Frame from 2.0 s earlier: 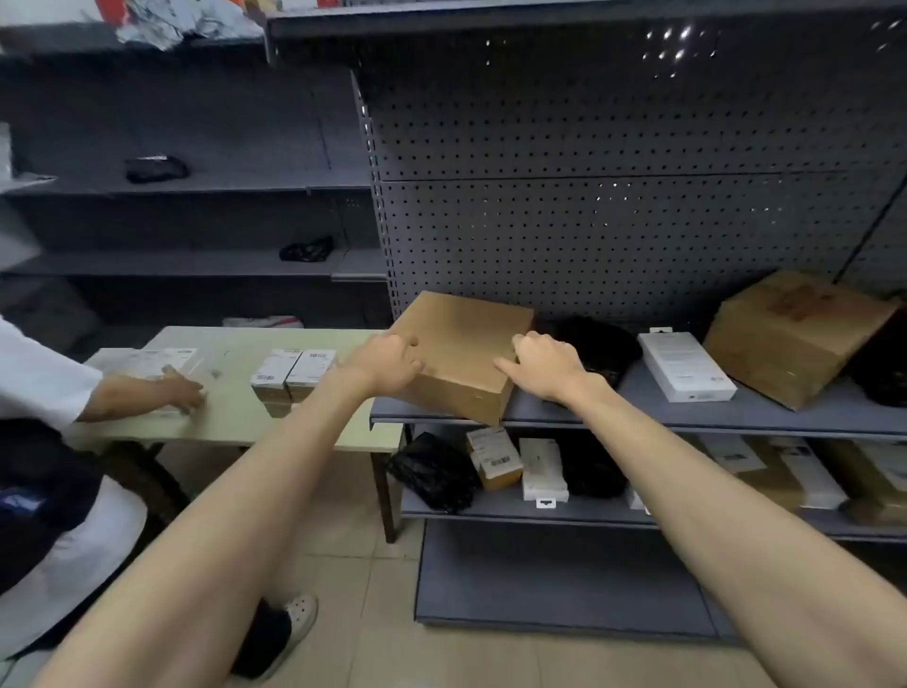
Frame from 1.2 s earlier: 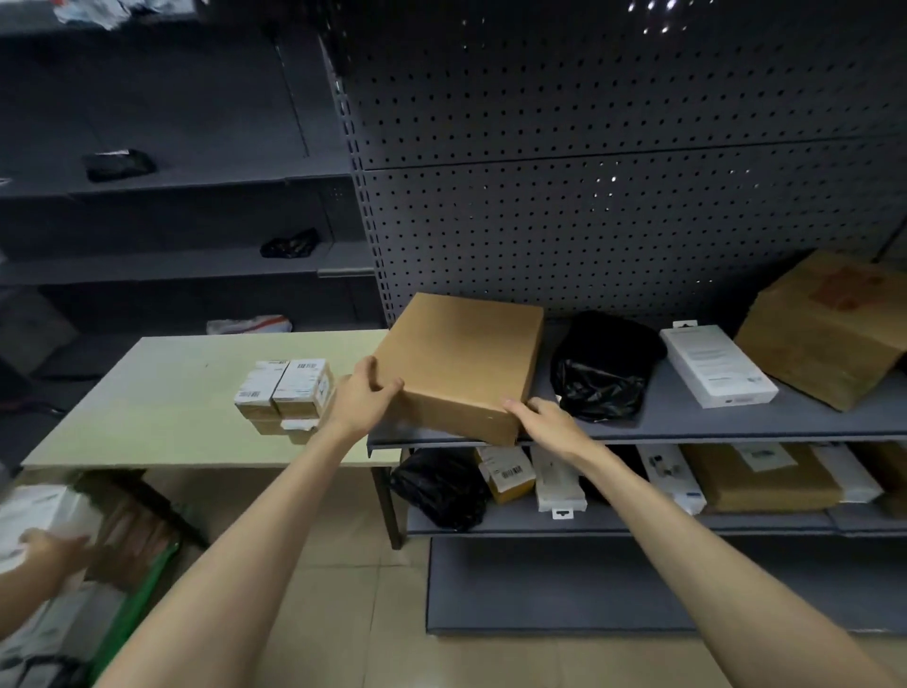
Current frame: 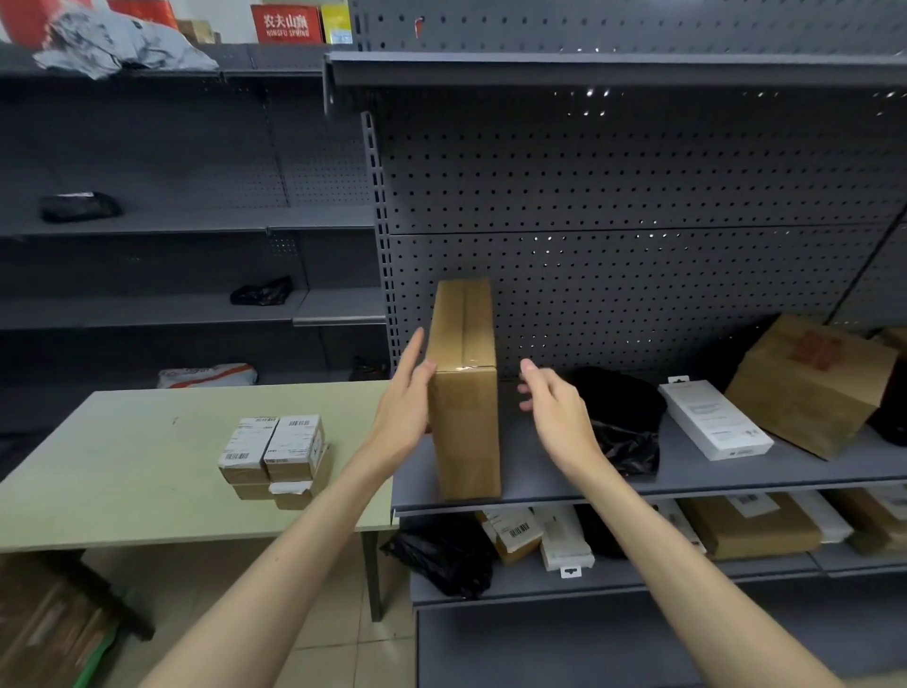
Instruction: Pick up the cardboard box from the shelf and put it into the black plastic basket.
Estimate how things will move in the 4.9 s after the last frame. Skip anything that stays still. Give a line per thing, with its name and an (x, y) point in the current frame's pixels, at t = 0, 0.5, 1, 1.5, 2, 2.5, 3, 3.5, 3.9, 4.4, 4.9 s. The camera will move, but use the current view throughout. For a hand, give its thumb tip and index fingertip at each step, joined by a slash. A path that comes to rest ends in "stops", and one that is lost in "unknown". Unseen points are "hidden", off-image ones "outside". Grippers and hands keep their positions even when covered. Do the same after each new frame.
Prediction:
flat brown cardboard box: (465, 386) (435, 391) (478, 423) (479, 428) (482, 376) (487, 342) (487, 337) (644, 307) outside outside outside
left hand: (429, 355)/(426, 322) (351, 398)/(361, 373) (416, 428)/(413, 445) (418, 449)/(418, 452) (416, 446)/(408, 417) (415, 418)/(399, 384) (417, 409)/(399, 378) (551, 364)/(535, 327) (826, 392)/(822, 344) outside outside
right hand: (525, 363)/(515, 377) (526, 440)/(520, 450) (551, 439)/(558, 445) (549, 443)/(551, 446) (564, 428)/(565, 403) (576, 401)/(576, 371) (577, 398)/(578, 368) (738, 391)/(751, 362) outside outside outside

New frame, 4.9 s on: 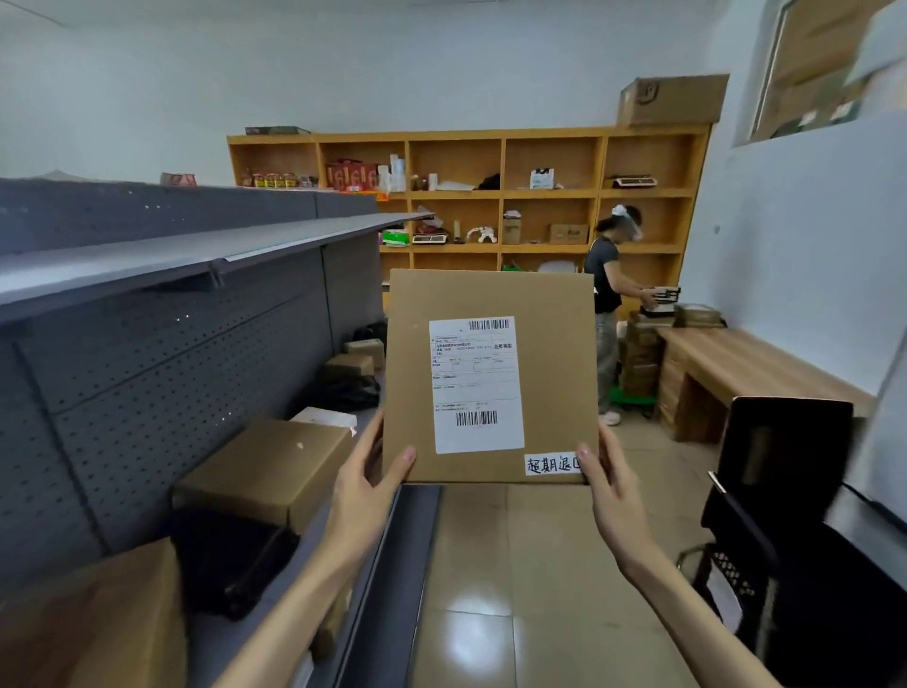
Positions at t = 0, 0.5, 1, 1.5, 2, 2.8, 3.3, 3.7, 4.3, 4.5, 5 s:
flat brown cardboard box: (490, 377) (472, 298) (479, 280) (495, 264) (482, 256) (482, 269) (484, 291) (480, 310) (479, 341) (478, 350) (476, 363)
left hand: (409, 450)/(388, 407) (419, 351)/(407, 323) (439, 321)/(431, 303) (463, 294)/(455, 280) (458, 279)/(451, 269) (462, 286)/(458, 280) (466, 304)/(460, 302) (463, 321)/(458, 321) (461, 345)/(458, 347) (461, 351)/(457, 353) (461, 366)/(458, 369)
right hand: (581, 451)/(581, 417) (538, 353)/(545, 334) (526, 318)/(535, 307) (530, 297)/(533, 287) (512, 280)/(515, 273) (503, 288)/(504, 285) (502, 305)/(506, 304) (497, 321)/(500, 322) (495, 349)/(496, 352) (493, 358)/(495, 361) (493, 369)/(494, 373)

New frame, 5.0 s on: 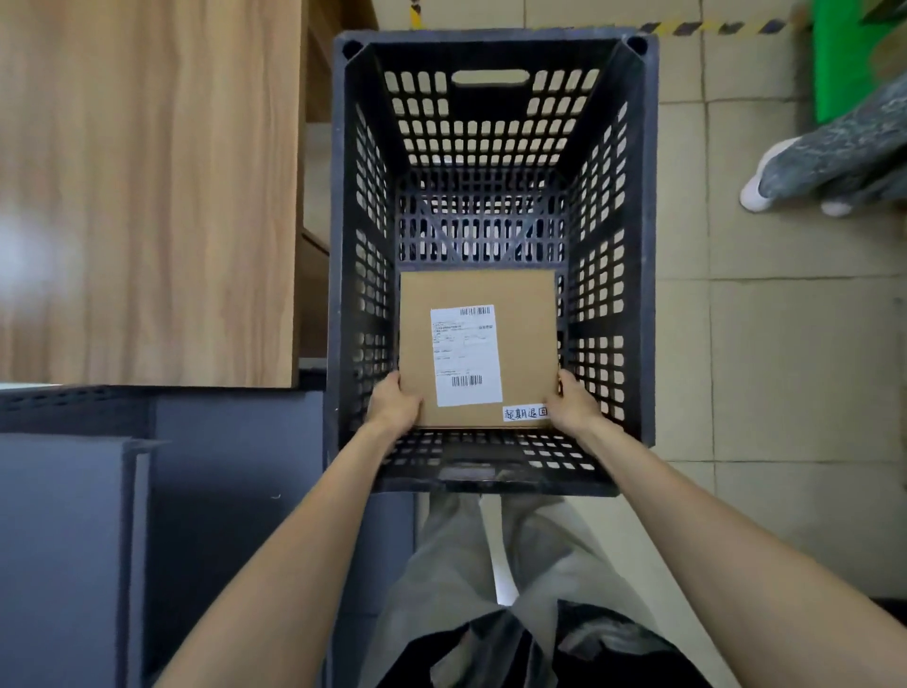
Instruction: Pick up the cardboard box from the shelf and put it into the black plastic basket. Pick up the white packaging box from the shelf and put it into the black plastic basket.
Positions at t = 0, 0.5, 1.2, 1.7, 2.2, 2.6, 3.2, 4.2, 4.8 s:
flat brown cardboard box: (478, 349) (472, 385) (472, 385) (472, 385) hidden hidden hidden hidden hidden
left hand: (418, 394)/(410, 379) (443, 311)/(434, 298) outside unknown
right hand: (549, 390)/(548, 379) (550, 296)/(550, 308) outside unknown

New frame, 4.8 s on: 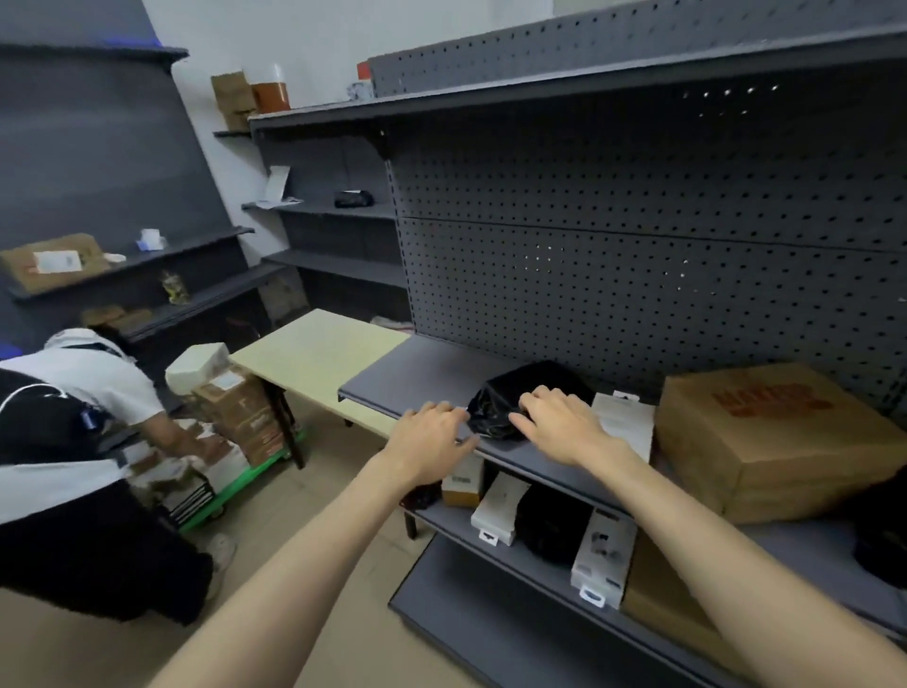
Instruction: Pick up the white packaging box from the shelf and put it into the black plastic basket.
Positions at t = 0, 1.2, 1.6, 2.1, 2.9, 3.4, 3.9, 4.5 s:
black plastic mailer bag: (522, 396) (523, 400) (521, 398) (505, 388) (492, 406) (504, 417) (520, 345) (503, 375)
left hand: (477, 432)/(464, 414) (499, 427)/(505, 402) (504, 408)/(508, 409) (497, 385)/(493, 404) (474, 386)/(481, 393) (477, 406)/(489, 401) (482, 344)/(491, 330) (475, 366)/(480, 353)
right hand: (513, 411)/(527, 411) (513, 409)/(542, 407) (524, 397)/(532, 390) (518, 389)/(513, 380) (517, 409)/(528, 411) (522, 426)/(522, 422) (537, 361)/(555, 350) (521, 380)/(538, 368)

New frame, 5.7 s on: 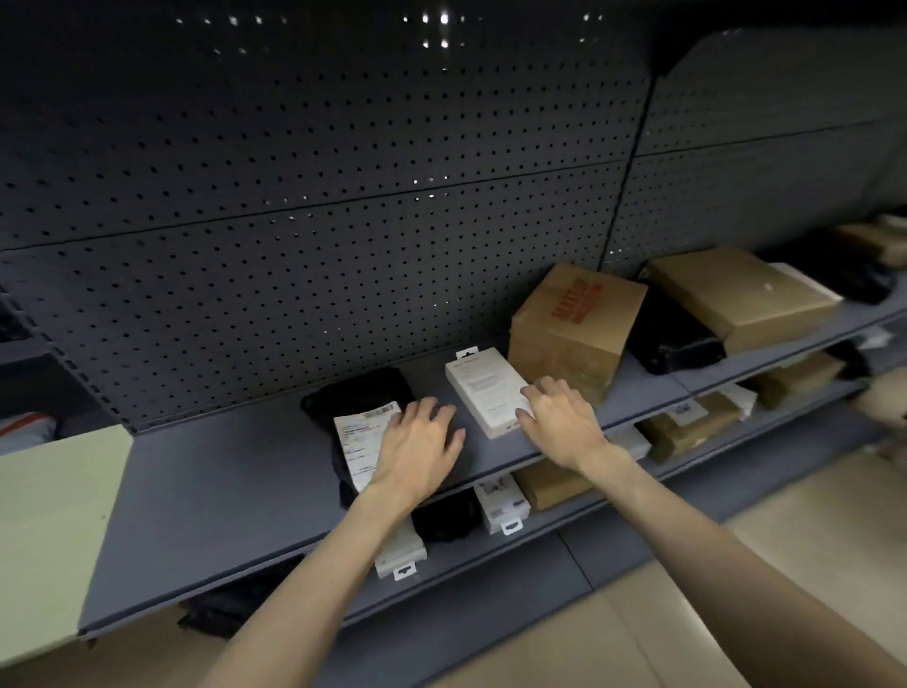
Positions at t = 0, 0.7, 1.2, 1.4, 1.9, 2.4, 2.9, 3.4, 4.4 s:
white packaging box with hang tab: (490, 390) (490, 390) (498, 372) (500, 373) (477, 380) (469, 391) (481, 396) (476, 378) (461, 362)
left hand: (458, 428)/(449, 406) (509, 426)/(485, 406) (517, 397)/(497, 401) (514, 380)/(509, 395) (472, 390)/(469, 363) (463, 407)/(445, 397) (469, 419)/(466, 408) (449, 391)/(445, 367) (459, 390)/(460, 386)
right hand: (520, 406)/(526, 392) (535, 410)/(534, 404) (534, 385)/(522, 385) (536, 377)/(520, 372) (509, 386)/(492, 374) (511, 398)/(504, 398) (513, 403)/(505, 403) (507, 369)/(513, 358) (497, 392)/(501, 396)

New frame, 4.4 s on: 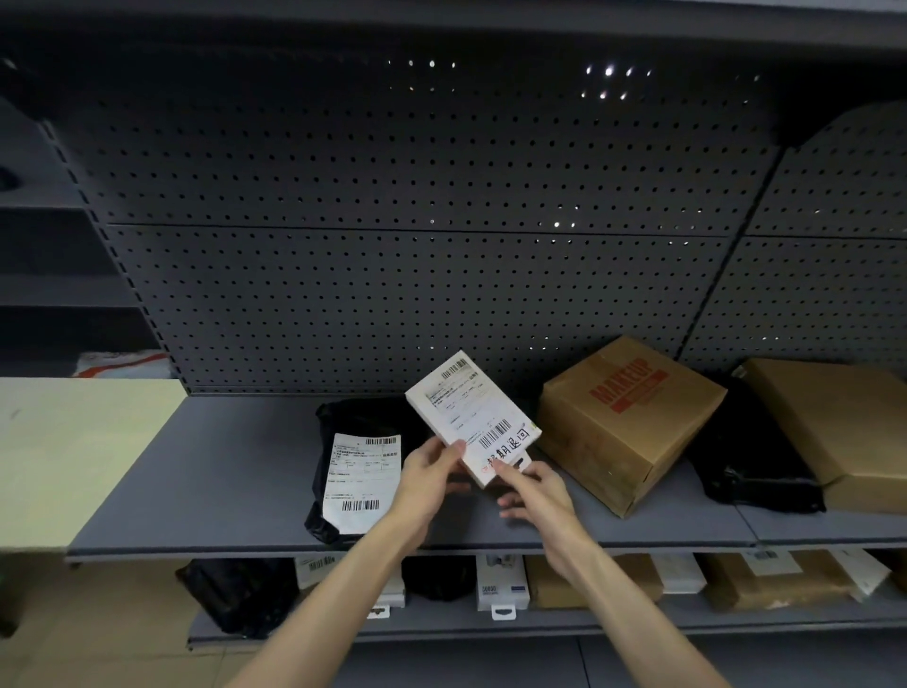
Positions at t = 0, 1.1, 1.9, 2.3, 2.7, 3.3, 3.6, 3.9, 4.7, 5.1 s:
white packaging box with hang tab: (472, 418) (492, 324) (494, 316) (509, 325) (718, 356) outside outside outside outside outside
left hand: (459, 447)/(464, 443) (456, 341)/(458, 305) (455, 335)/(459, 300) (472, 341)/(477, 311) (678, 355)/(673, 321) outside outside outside outside outside
right hand: (494, 464)/(504, 469) (531, 349)/(532, 325) (534, 340)/(534, 315) (557, 342)/(551, 329) (822, 395)/(829, 412) outside outside outside outside outside

